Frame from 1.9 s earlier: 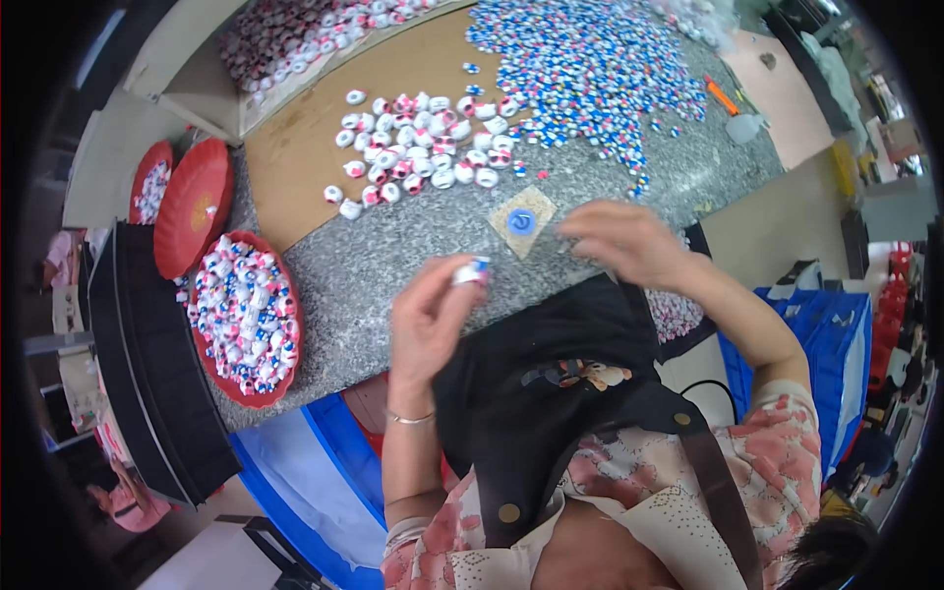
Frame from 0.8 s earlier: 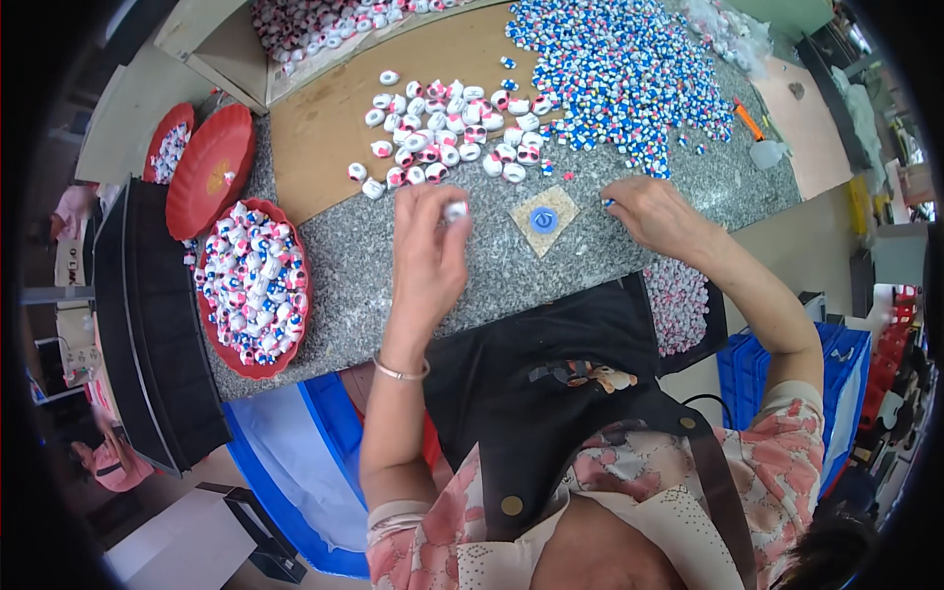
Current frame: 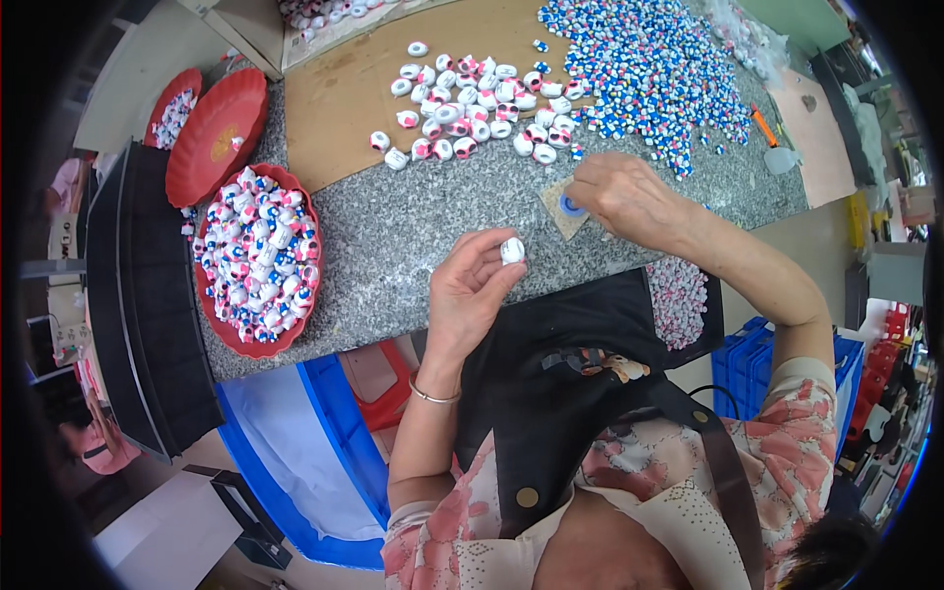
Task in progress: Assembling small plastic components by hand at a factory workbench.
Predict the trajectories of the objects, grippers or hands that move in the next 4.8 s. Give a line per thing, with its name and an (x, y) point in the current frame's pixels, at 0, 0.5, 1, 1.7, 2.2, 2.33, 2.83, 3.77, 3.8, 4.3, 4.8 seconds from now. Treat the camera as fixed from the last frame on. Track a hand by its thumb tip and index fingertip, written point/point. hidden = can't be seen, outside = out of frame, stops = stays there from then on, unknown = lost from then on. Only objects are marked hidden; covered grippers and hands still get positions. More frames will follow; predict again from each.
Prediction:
red scalloped plastic bowl: (258, 261) (258, 261) (258, 261) (258, 261) (258, 261) (258, 261) (281, 244) (287, 287) (284, 292) (218, 436) (302, 505)
white and pink toy head: (512, 251) (555, 234) (564, 258) hidden hidden hidden hidden hidden hidden hidden hidden
small blue toy body: (600, 209) (575, 221) (581, 258) hidden hidden hidden hidden hidden hidden hidden hidden
left hand: (522, 268)/(514, 232) (562, 249)/(553, 219) (566, 265)/(580, 252) (271, 267)/(253, 248) (301, 239)/(284, 232) (252, 287)/(247, 298) (245, 326)/(257, 311) (281, 388)/(272, 363) (281, 394)/(273, 369) (258, 525)/(241, 503) (337, 546)/(323, 535)
right hand: (595, 206)/(590, 203) (584, 225)/(576, 214) (582, 267)/(586, 260) (672, 160)/(664, 150) (661, 182)/(649, 172) (669, 183)/(657, 172) (664, 162)/(656, 152) (675, 145)/(674, 143) (677, 147)/(676, 145) (662, 139)/(664, 141) (660, 130)/(664, 133)

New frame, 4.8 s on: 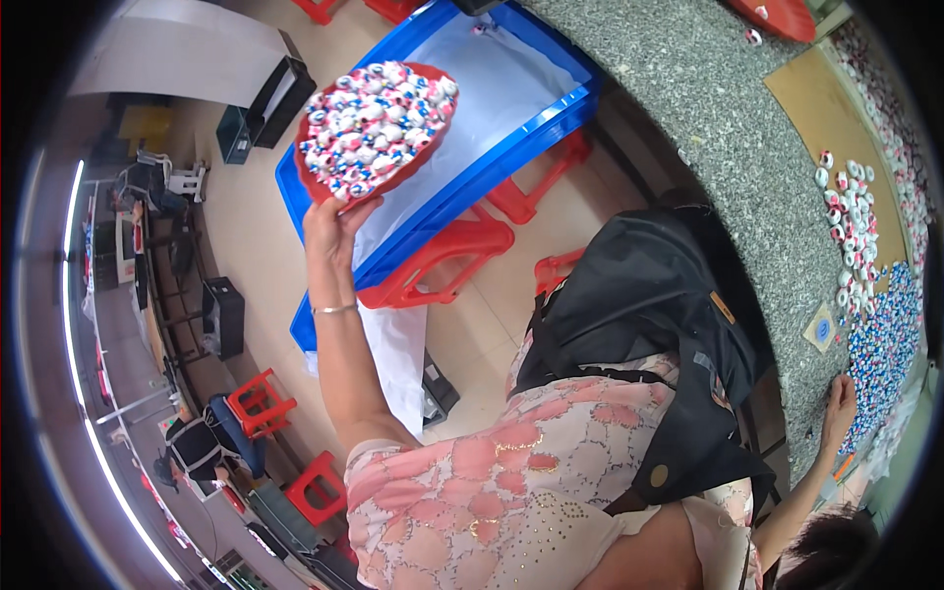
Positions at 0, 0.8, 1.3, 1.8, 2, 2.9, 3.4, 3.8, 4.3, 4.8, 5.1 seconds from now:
red scalloped plastic bowl: (376, 136) (366, 134) (329, 145) (650, 70) (659, 61) (753, 85) stops
white and pink toy head: hidden hidden hidden hidden hidden hidden (839, 186) (814, 295) (808, 296) (810, 300) (818, 333)
small blue toy body: hidden hidden hidden hidden hidden (824, 371) (817, 376) (818, 346) (814, 329) (823, 334) (817, 337)
left hand: (346, 195)/(347, 174) (338, 164)/(333, 153) (299, 194)/(279, 164) (574, 69)/(579, 43) (603, 62)/(599, 43) (815, 148)/(816, 142) (829, 197)/(836, 183) (794, 300)/(810, 287) (783, 304)/(804, 293) (790, 308)/(805, 292) (794, 334)/(816, 324)
right hand: (838, 380)/(835, 383) (842, 379)/(840, 379) (832, 391)/(836, 385) (823, 393)/(829, 384) (817, 394)/(824, 385) (820, 381)/(826, 373) (816, 381)/(821, 376) (817, 356)/(823, 346) (814, 347)/(818, 346) (822, 341)/(826, 336) (816, 347)/(812, 341)

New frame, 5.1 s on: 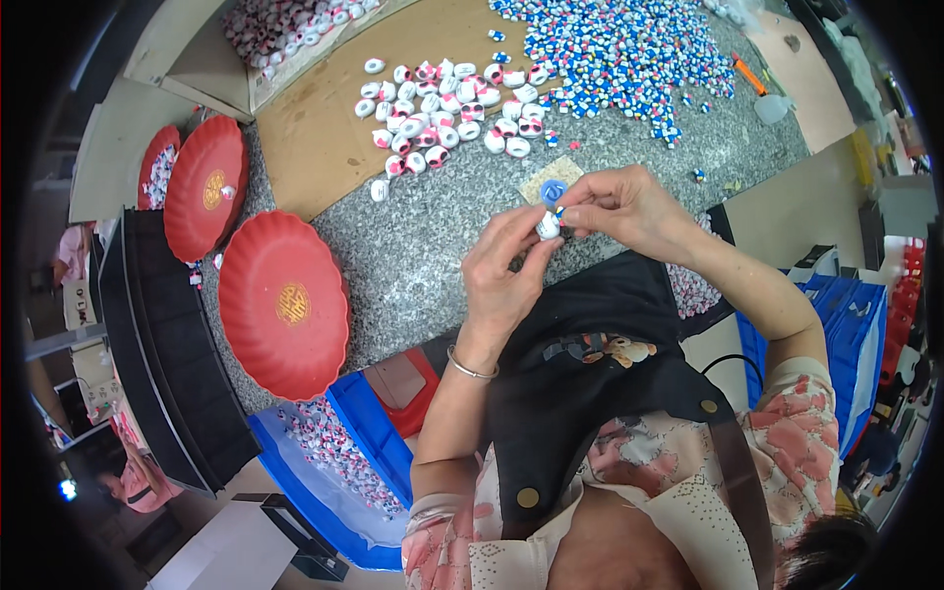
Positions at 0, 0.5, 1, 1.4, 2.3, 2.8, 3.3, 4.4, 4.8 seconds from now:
white and pink toy head: (547, 226) (529, 255) (359, 280) (258, 298) stops
small blue toy body: (558, 212) (543, 250) hidden hidden hidden hidden hidden hidden hidden
white and pink toy head: hidden hidden hidden hidden (512, 253) (506, 234) (523, 227) (411, 251) (339, 295)
small blue toy body: hidden hidden hidden (617, 165) (612, 160) (555, 191) (559, 189) (413, 237) (341, 282)
left hand: (552, 241)/(542, 208) (533, 258)/(546, 239) (313, 290)/(287, 272) (509, 159)/(522, 149) (522, 270)/(514, 232) (518, 249)/(502, 216) (530, 242)/(516, 214) (407, 255)/(409, 231) (313, 310)/(283, 290)
right hand: (569, 218)/(563, 218) (552, 255)/(547, 246) (556, 140)/(553, 127) (611, 176)/(601, 162) (620, 166)/(609, 154) (573, 192)/(561, 185) (574, 196)/(564, 183) (757, 143)/(776, 137) (751, 106)/(761, 99)

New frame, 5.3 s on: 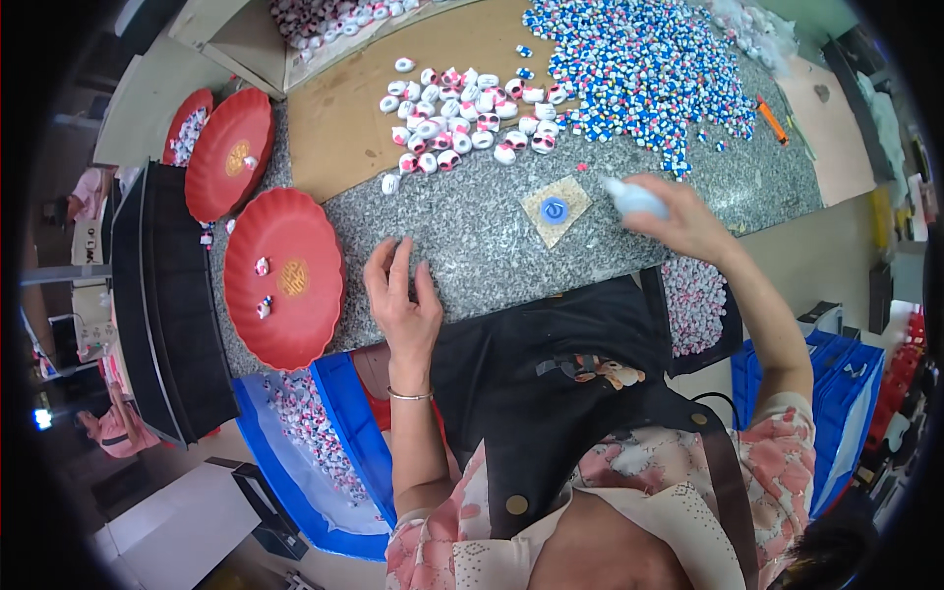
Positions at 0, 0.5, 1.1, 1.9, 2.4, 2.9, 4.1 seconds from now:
translucent glue bottle: (636, 199) (603, 209) (598, 210) (761, 155) stops
white and pink toy head: (391, 183) (391, 183) (391, 183) (391, 183) (409, 196) (429, 211) (485, 251)
small blue toy body: hidden hidden hidden hidden hidden (640, 163) (564, 210)
left hand: (420, 266)/(409, 240) (426, 266)/(419, 243) (426, 267)/(420, 244) (413, 260)/(404, 239) (417, 182)/(394, 158) (420, 210)/(420, 193) (498, 267)/(488, 232)
right hand: (633, 213)/(624, 180) (614, 229)/(599, 191) (610, 227)/(599, 192) (753, 178)/(774, 160) (646, 139)/(656, 94) (648, 171)/(641, 156) (585, 215)/(572, 205)

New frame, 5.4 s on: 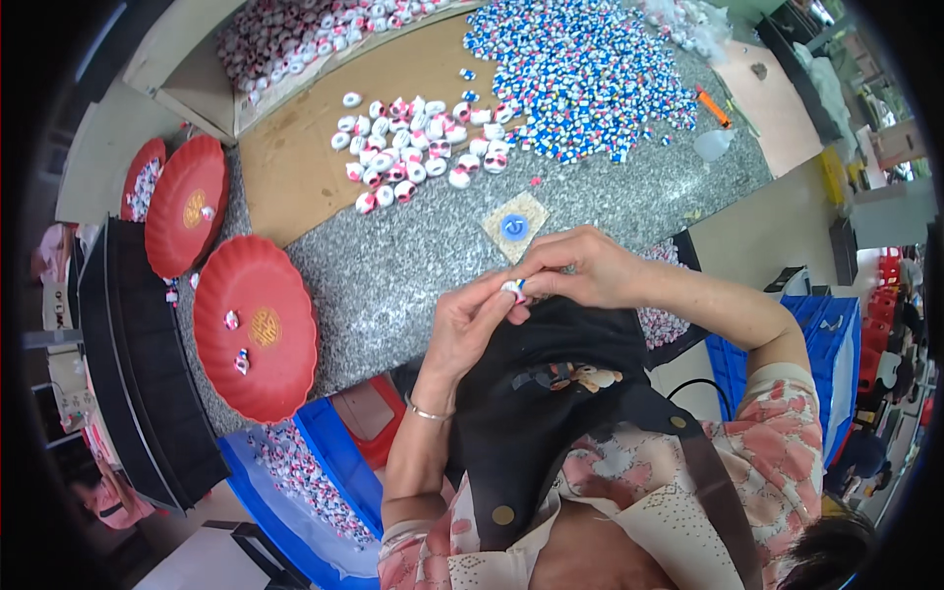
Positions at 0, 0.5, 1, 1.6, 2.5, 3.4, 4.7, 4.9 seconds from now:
white and pink toy head: (512, 291) (229, 350) (229, 350) (229, 350) (229, 350) (229, 350) hidden hidden
white and pink toy head: hidden hidden (392, 220) (473, 276) (467, 263) (472, 288) hidden hidden
small blue toy body: hidden hidden hidden hidden (517, 224) (489, 283) hidden hidden
left hand: (509, 293)/(521, 274) (327, 290)/(307, 273) (406, 226)/(397, 204) (470, 286)/(465, 252) (479, 283)/(462, 250) (464, 299)/(468, 277) (461, 287)/(463, 250) (476, 294)/(465, 253)
right hand: (531, 285)/(517, 277) (573, 158)/(564, 147) (598, 201)/(582, 191) (591, 223)/(581, 213) (540, 222)/(523, 218) (534, 247)/(520, 238) (596, 214)/(582, 203) (599, 208)/(590, 197)

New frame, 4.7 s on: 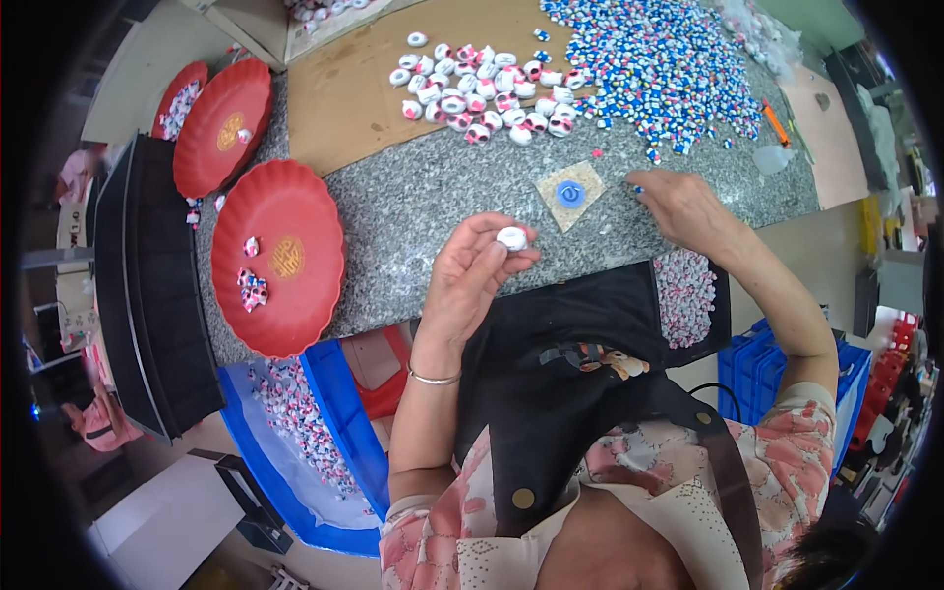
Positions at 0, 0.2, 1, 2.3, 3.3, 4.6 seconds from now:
white and pink toy head: (512, 239) (508, 239) (512, 225) (321, 245) hidden hidden
small blue toy body: (639, 189) (640, 189) (569, 194) (333, 235) hidden hidden
white and pink toy head: hidden hidden hidden hidden (488, 249) (550, 261)
small blue toy body: hidden hidden hidden (651, 155) (573, 193) (565, 257)
left hand: (502, 248)/(510, 210) (516, 258)/(511, 214) (519, 243)/(507, 208) (334, 249)/(321, 225) (489, 269)/(486, 226) (544, 266)/(557, 247)
right hand: (646, 201)/(634, 187) (649, 195)/(642, 183) (596, 199)/(577, 190) (659, 158)/(656, 149) (598, 197)/(589, 190) (578, 254)/(569, 243)

